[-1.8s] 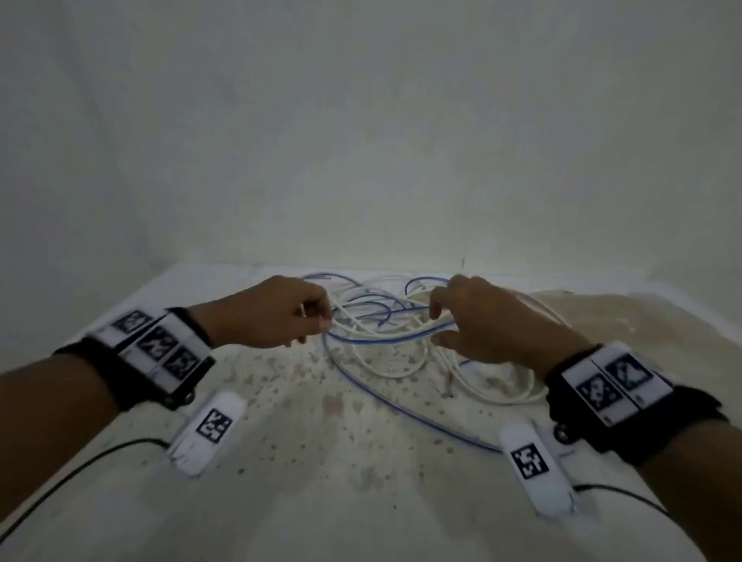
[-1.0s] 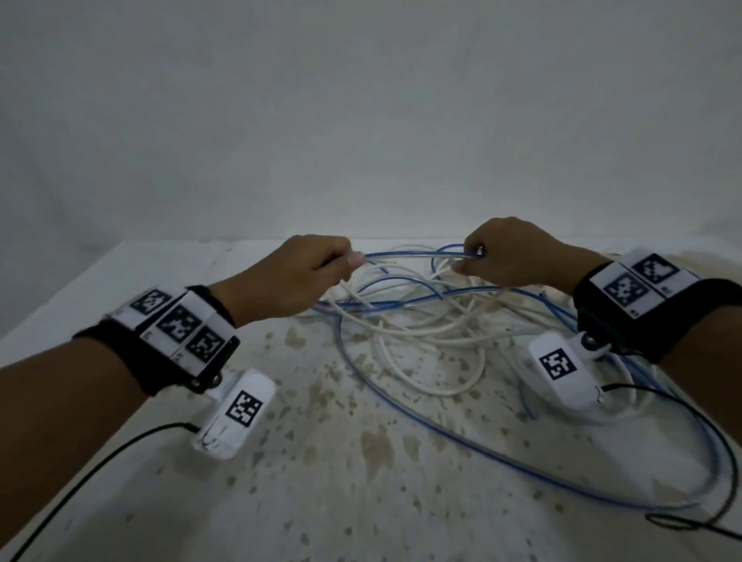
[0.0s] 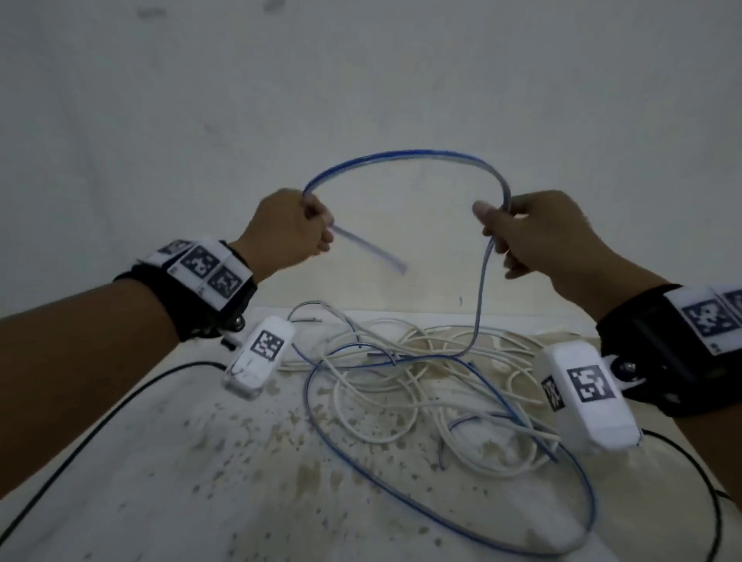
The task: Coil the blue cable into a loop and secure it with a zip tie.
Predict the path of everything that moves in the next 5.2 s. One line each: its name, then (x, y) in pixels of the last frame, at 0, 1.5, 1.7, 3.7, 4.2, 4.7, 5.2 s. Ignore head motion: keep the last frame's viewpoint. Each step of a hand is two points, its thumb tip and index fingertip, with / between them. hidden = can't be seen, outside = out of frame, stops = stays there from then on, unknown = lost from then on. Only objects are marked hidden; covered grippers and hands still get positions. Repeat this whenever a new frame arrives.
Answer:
blue cable: (464, 160) (292, 345) (284, 339) (342, 293) (331, 329) (327, 313) (307, 313)
left hand: (327, 214)/(328, 230) (315, 343)/(332, 345) (283, 321)/(298, 325) (310, 275)/(321, 282) (311, 292)/(323, 309) (295, 279)/(310, 289) (298, 253)/(324, 255)

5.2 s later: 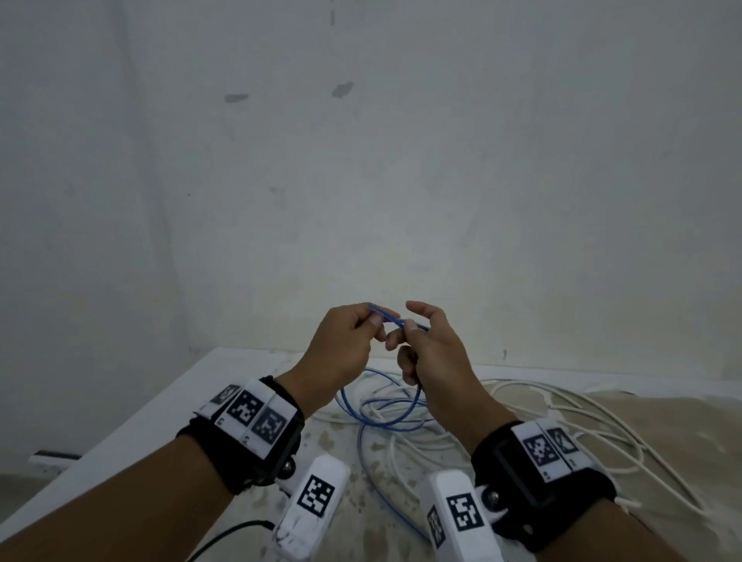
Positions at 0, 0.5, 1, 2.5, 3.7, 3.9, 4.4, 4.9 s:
blue cable: (380, 371) (379, 369) (369, 378) (383, 389) (453, 303) (439, 328) (440, 322) (428, 334)
left hand: (372, 312)/(395, 315) (380, 305)/(389, 321) (372, 323)/(377, 341) (395, 329)/(393, 346) (409, 345)/(425, 346) (383, 325)/(396, 337) (375, 300)/(386, 292) (370, 293)/(383, 299)
right hand: (410, 321)/(404, 305) (401, 316)/(386, 324) (409, 316)/(421, 324) (395, 334)/(390, 364) (481, 287)/(470, 304) (449, 309)/(440, 326) (436, 302)/(428, 318) (423, 314)/(419, 332)

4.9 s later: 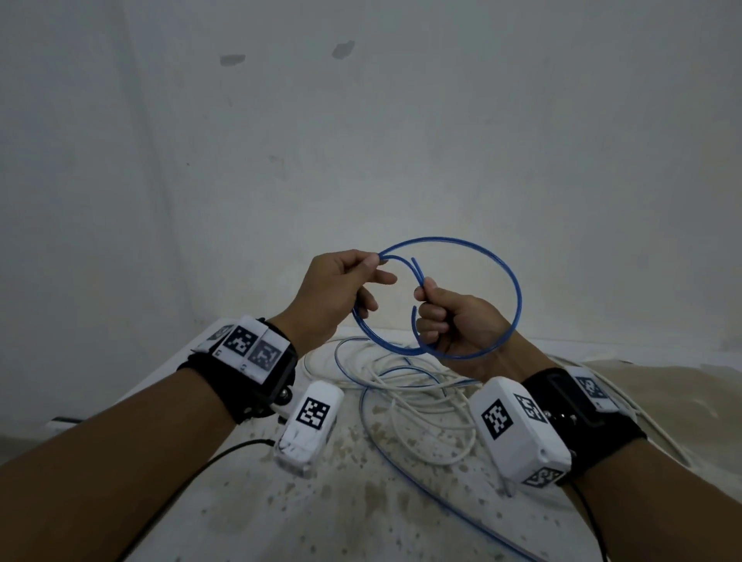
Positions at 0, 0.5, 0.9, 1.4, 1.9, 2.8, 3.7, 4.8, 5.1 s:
blue cable: (429, 299) (427, 339) (428, 350) (422, 350) (396, 344) (440, 289) (403, 301) (404, 320) (399, 333)
left hand: (372, 258)/(384, 264) (384, 281)/(398, 288) (387, 295)/(405, 299) (406, 281)/(409, 291) (393, 268)/(398, 278) (418, 324)/(414, 379) (358, 277)/(379, 283) (379, 268)/(395, 270) (389, 275)/(403, 288)
right hand: (423, 279)/(420, 296) (422, 302)/(421, 321) (426, 309)/(425, 326) (431, 299)/(410, 324) (437, 310)/(425, 323) (491, 271)/(476, 285) (449, 283)/(425, 294) (429, 291)/(437, 311) (422, 298)/(431, 318)

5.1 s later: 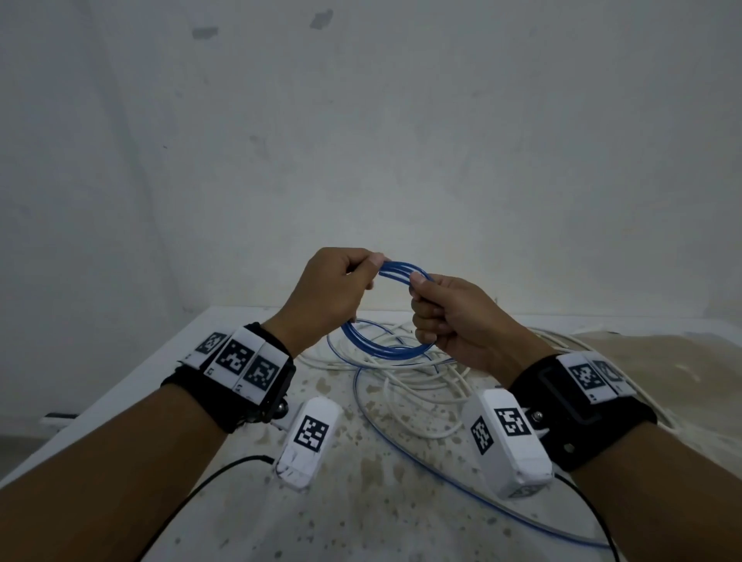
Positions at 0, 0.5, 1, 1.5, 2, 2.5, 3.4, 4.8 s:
blue cable: (388, 309) (392, 321) (392, 325) (403, 337) (479, 361) (604, 436) (588, 436) (525, 409)
black zip tie: hidden hidden hidden hidden hidden hidden outside (655, 380)
left hand: (377, 252)/(391, 264) (394, 267)/(405, 263) (393, 266)/(405, 278) (410, 280)/(413, 291) (488, 305)/(488, 311) (629, 370)/(628, 383) (618, 370)/(612, 381) (542, 347)/(540, 358)
right hand: (411, 274)/(420, 293) (423, 270)/(411, 295) (416, 270)/(405, 299) (417, 282)/(414, 310) (500, 302)/(489, 333) outside outside (655, 367)/(652, 369)

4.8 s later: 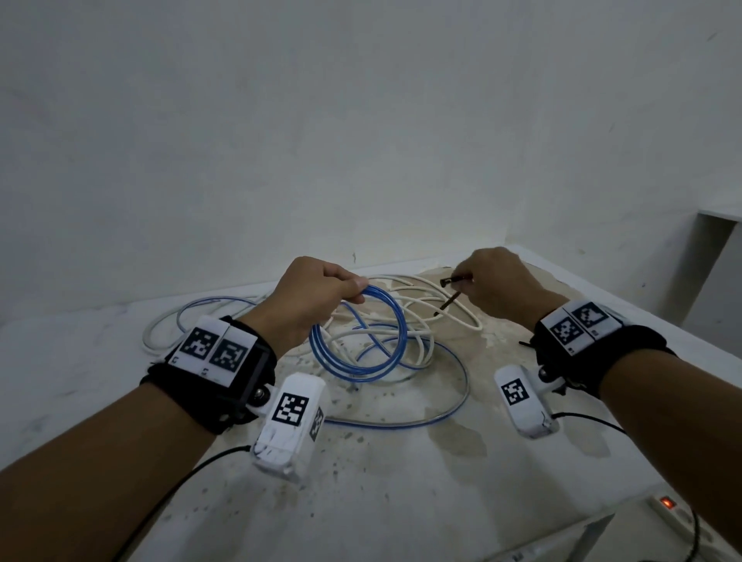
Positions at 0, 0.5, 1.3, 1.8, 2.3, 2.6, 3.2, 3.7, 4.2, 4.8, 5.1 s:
blue cable: (358, 334) (312, 327) (243, 326) (238, 318) (261, 325) (261, 331) (255, 334) (240, 349) (236, 343) (252, 345) (261, 343)
black zip tie: (456, 290) (310, 285) (244, 277) (226, 277) (252, 260) (227, 266) (238, 282) (246, 296) (248, 301) (259, 281) (262, 269)
left hand: (364, 278)/(365, 288) (311, 270)/(315, 277) (234, 279)/(240, 281) (223, 267)/(230, 274) (244, 274)/(248, 282) (233, 288)/(240, 290) (231, 287)/(236, 297) (241, 295)/(244, 313) (245, 286)/(247, 307) (246, 288)/(258, 299) (247, 286)/(258, 305)
right hand: (454, 280)/(454, 283) (314, 249)/(313, 250) (246, 267)/(247, 277) (255, 294)/(225, 263) (254, 246)/(244, 240) (223, 260)/(222, 268) (246, 272)/(248, 280) (244, 279)/(246, 275) (240, 272)/(248, 275) (250, 247)/(251, 265) (253, 250)/(263, 276)

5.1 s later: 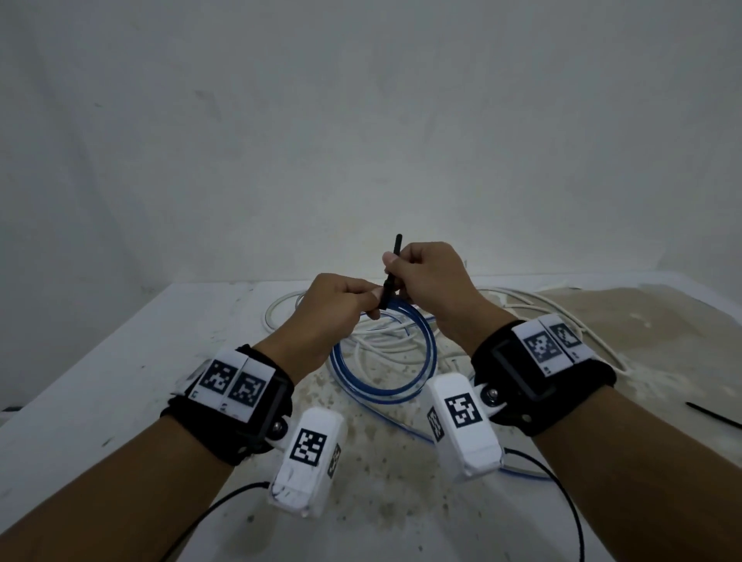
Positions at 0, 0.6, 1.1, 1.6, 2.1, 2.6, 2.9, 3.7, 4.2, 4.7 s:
blue cable: (383, 350) (400, 343) (390, 324) (387, 330) (382, 329) (391, 336) (392, 328) (377, 338) (348, 280) (270, 285)
black zip tie: (392, 273) (406, 265) (384, 272) (380, 279) (377, 274) (393, 264) (396, 244) (379, 252) (363, 241) (296, 253)
left hand: (375, 289)/(385, 311) (400, 282)/(406, 304) (373, 258)/(392, 272) (370, 267)/(392, 275) (364, 266)/(383, 281) (389, 272)/(398, 297) (393, 259)/(391, 294) (370, 269)/(364, 307) (308, 236)/(329, 266) (218, 254)/(241, 266)
right hand: (386, 253)/(391, 280) (394, 242)/(407, 266) (387, 263)/(385, 272) (383, 271)/(395, 279) (379, 273)/(378, 282) (388, 266)/(382, 279) (391, 250)/(383, 269) (374, 250)/(370, 278) (372, 212)/(356, 243) (307, 234)/(280, 256)

